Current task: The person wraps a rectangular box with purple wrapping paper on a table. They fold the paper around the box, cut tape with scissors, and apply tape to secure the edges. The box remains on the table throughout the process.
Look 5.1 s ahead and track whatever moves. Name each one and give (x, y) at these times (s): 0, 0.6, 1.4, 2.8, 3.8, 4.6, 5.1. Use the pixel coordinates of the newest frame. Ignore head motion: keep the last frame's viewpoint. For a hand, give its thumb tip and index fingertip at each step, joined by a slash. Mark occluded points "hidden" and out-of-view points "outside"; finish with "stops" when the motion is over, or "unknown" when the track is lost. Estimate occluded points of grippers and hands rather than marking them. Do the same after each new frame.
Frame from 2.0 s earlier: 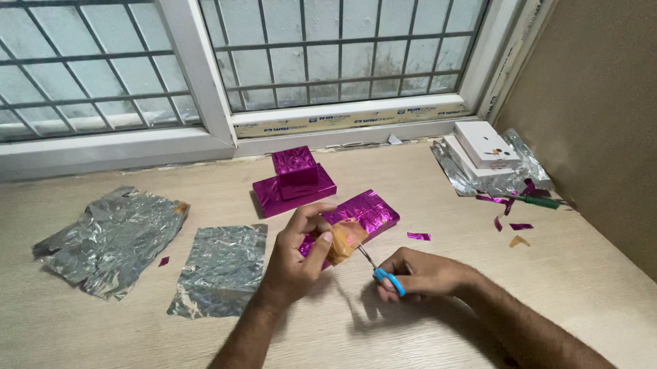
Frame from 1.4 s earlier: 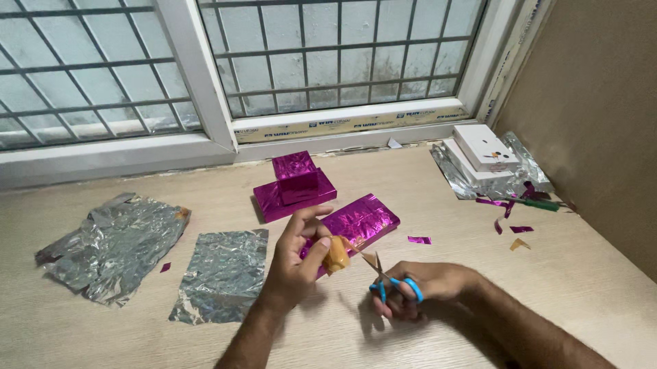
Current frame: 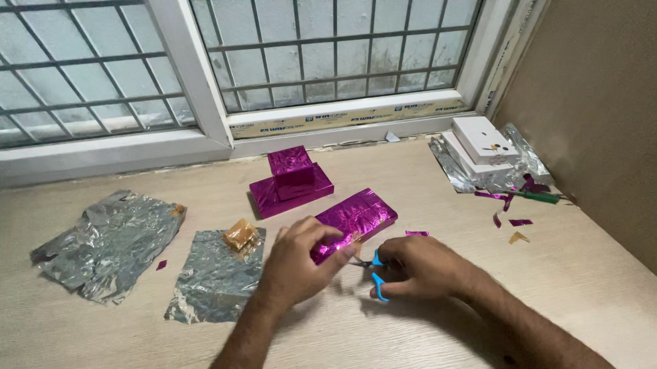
long box wrapped in purple foil paper: (346, 223) (346, 223) (346, 223) (338, 235) (334, 234) (346, 225) (347, 223)
blue-handled scissors: (375, 270) (391, 226) (449, 203) (445, 211) stops
small piece of brown tape: (356, 249) (345, 234) (331, 216) (364, 251) (357, 251) (363, 232) (366, 232)
left hand: (349, 252)/(336, 242) (337, 226)/(336, 226) (329, 220)/(333, 219) (320, 236)/(311, 227) (334, 273)/(306, 236) (347, 267)/(317, 227) (345, 251)/(335, 237)
right hand: (376, 294)/(389, 273) (391, 242)/(393, 219) (455, 201)/(463, 204) (373, 256)/(372, 251) (368, 253)/(363, 257) (370, 233)/(367, 242) (378, 228)/(376, 242)

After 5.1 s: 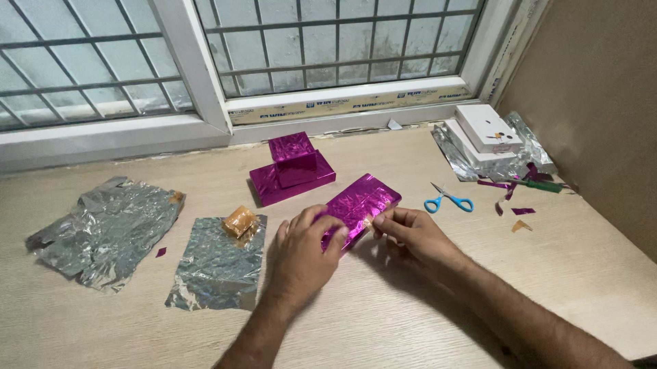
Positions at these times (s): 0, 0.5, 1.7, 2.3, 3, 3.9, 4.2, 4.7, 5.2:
small piece of brown tape: (368, 222) (366, 229) (362, 232) (358, 229) (352, 235) hidden hidden hidden hidden
left hand: (347, 242)/(336, 228) (357, 254)/(337, 219) (345, 252)/(335, 242) (347, 259)/(342, 234) stops
right hand: (379, 219)/(377, 233) (372, 227)/(372, 239) (370, 230)/(366, 241) (366, 225)/(367, 241) (358, 233)/(360, 247) (352, 234)/(362, 251) (353, 235)/(364, 252) (355, 237)/(365, 253) (357, 239)/(365, 253)

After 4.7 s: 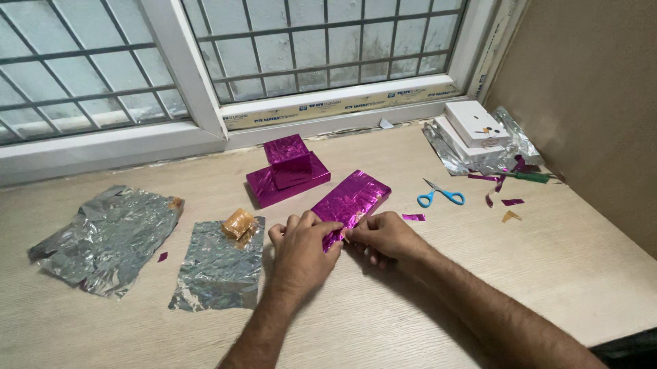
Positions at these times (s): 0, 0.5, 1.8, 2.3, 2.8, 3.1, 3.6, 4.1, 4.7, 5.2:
long box wrapped in purple foil paper: (344, 209) (345, 209) (339, 217) (339, 224) (339, 224) (340, 224) (338, 228) (341, 206) (332, 212) (359, 199)
small piece of brown tape: hidden hidden hidden (362, 213) (362, 213) (362, 213) (365, 207) (367, 200) hidden hidden
left hand: (344, 249)/(338, 228) (344, 249)/(338, 228) (318, 218)/(309, 202) (313, 230)/(307, 230) (313, 228)/(310, 231) (310, 229)/(313, 211) (322, 231)/(311, 226) (328, 223)/(317, 204) (328, 218)/(317, 208) (334, 228)/(323, 203)
right hand: (349, 232)/(360, 247) (351, 234)/(359, 247) (348, 233)/(346, 220) (368, 216)/(376, 221) (363, 228)/(378, 246) (361, 228)/(375, 236) (351, 238)/(363, 243) (354, 220)/(350, 211) (340, 245)/(324, 219) (373, 200)/(386, 169)

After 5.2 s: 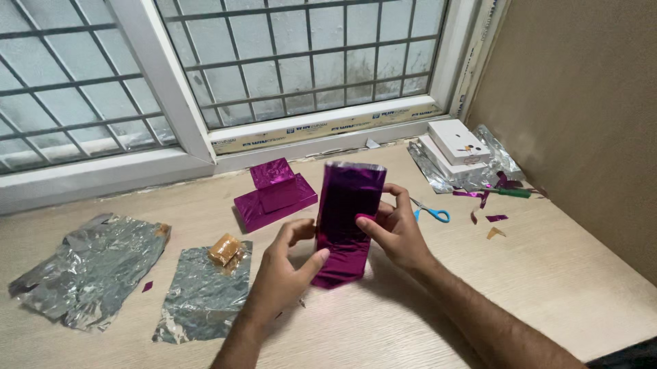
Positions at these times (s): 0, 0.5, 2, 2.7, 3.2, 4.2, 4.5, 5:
long box wrapped in purple foil paper: (347, 223) (345, 237) (344, 243) stops
left hand: (323, 254)/(312, 228) (322, 247)/(311, 222) (330, 246)/(327, 224) (334, 247)/(330, 223) (333, 241)/(330, 223) (329, 237)/(327, 228) stops
right hand: (361, 224)/(373, 192) (365, 237)/(377, 209) (374, 232)/(361, 216) (372, 230)/(358, 217) (371, 228)/(358, 218) (370, 226)/(356, 222) stops

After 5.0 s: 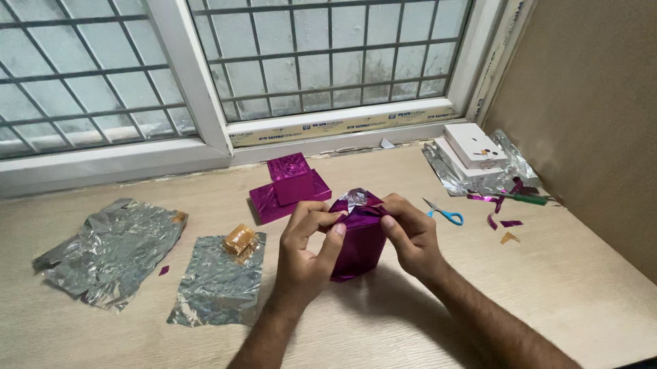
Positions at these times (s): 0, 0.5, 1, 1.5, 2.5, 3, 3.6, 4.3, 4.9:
left hand: (339, 227)/(341, 222) (347, 234)/(339, 211) (346, 236)/(324, 225) (345, 236)/(336, 220) (341, 234)/(339, 227) (343, 235)/(342, 228) (340, 239)/(323, 203) (339, 238)/(337, 234) (336, 225)/(336, 226)
right hand: (382, 220)/(370, 217) (384, 224)/(373, 213) (386, 226)/(400, 212) (383, 227)/(386, 212) (385, 221)/(379, 217) (383, 220)/(390, 189) (383, 226)/(379, 185) (380, 224)/(376, 216) (377, 223)/(375, 220)

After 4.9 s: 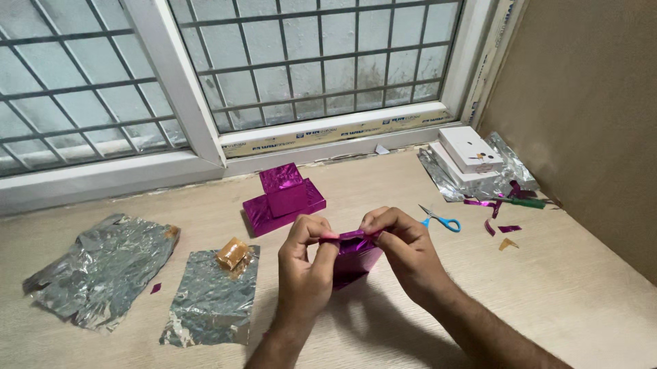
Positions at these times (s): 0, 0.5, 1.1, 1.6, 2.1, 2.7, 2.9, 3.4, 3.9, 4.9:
long box wrapped in purple foil paper: (353, 256) (354, 254) (353, 252) (350, 251) (349, 249) stops
left hand: (332, 240)/(332, 242) (332, 235)/(332, 234) (330, 226)/(331, 225) (330, 224)/(331, 223) (330, 222)/(332, 218) (329, 221)/(332, 217) (329, 226)/(330, 211) (333, 228)/(334, 220) (333, 233)/(334, 223) (335, 228)/(323, 212)
right hand: (375, 237)/(372, 234) (374, 232)/(369, 229) (371, 225)/(369, 223) (371, 233)/(365, 223) (369, 230)/(365, 225) (368, 229)/(363, 223) (369, 228)/(363, 221) stops

